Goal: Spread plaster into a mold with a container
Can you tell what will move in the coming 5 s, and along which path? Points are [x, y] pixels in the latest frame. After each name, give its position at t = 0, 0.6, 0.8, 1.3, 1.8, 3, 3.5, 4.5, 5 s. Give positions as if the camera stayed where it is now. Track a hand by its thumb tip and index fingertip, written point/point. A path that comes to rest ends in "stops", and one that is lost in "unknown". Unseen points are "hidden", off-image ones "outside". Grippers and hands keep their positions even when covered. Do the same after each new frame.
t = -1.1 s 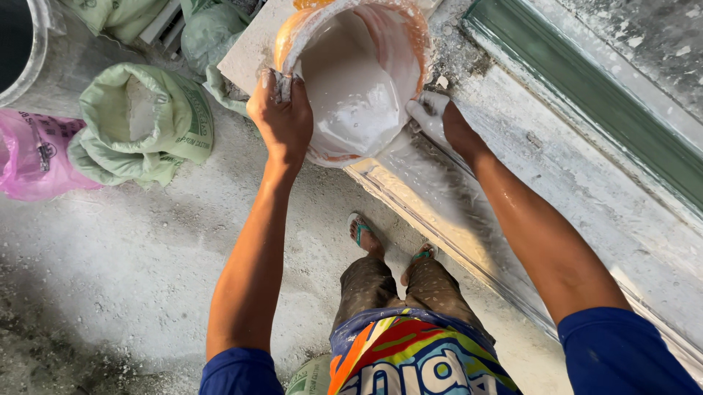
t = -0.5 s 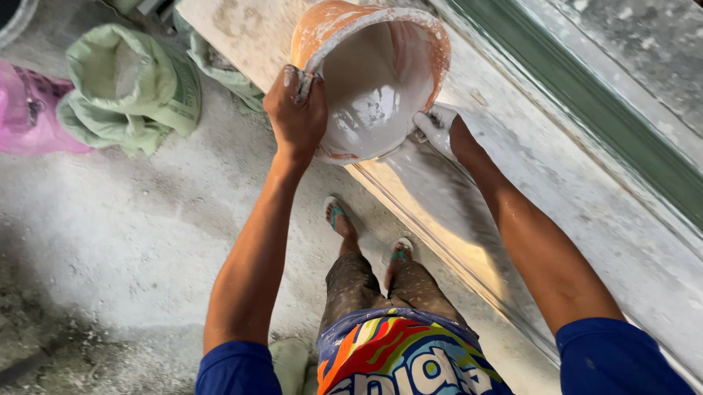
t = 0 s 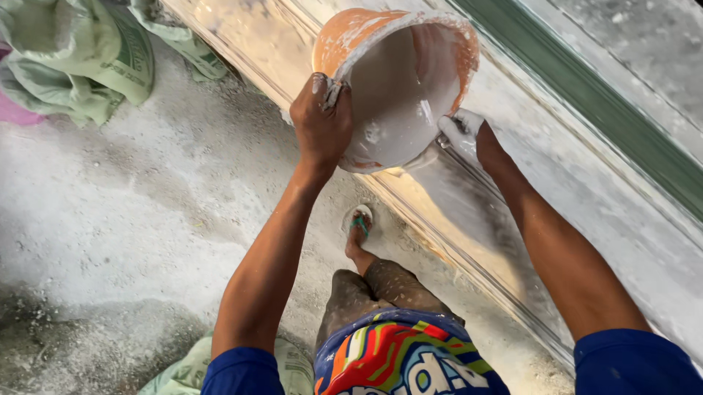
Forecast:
orange plastic bucket: [393, 86] [584, 262] [645, 320] outside outside outside outside [693, 360] [509, 206]
left hand: [340, 90]/[328, 112] [567, 306]/[564, 324] [644, 379]/outside outside outside outside outside outside [489, 236]/[481, 250]
right hand: [440, 129]/[442, 142] [587, 274]/[585, 283] [637, 319]/[640, 333] outside outside outside outside [677, 355]/[673, 352] [536, 224]/[535, 233]

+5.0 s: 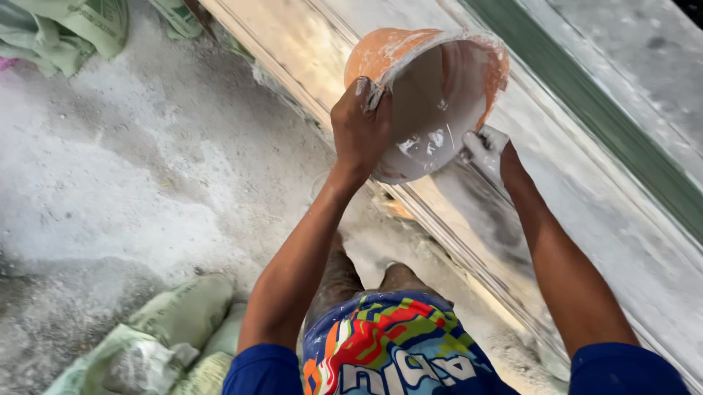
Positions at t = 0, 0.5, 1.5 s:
orange plastic bucket: [426, 101] outside outside
left hand: [386, 98]/[377, 114] outside outside
right hand: [466, 141]/[467, 154] outside outside

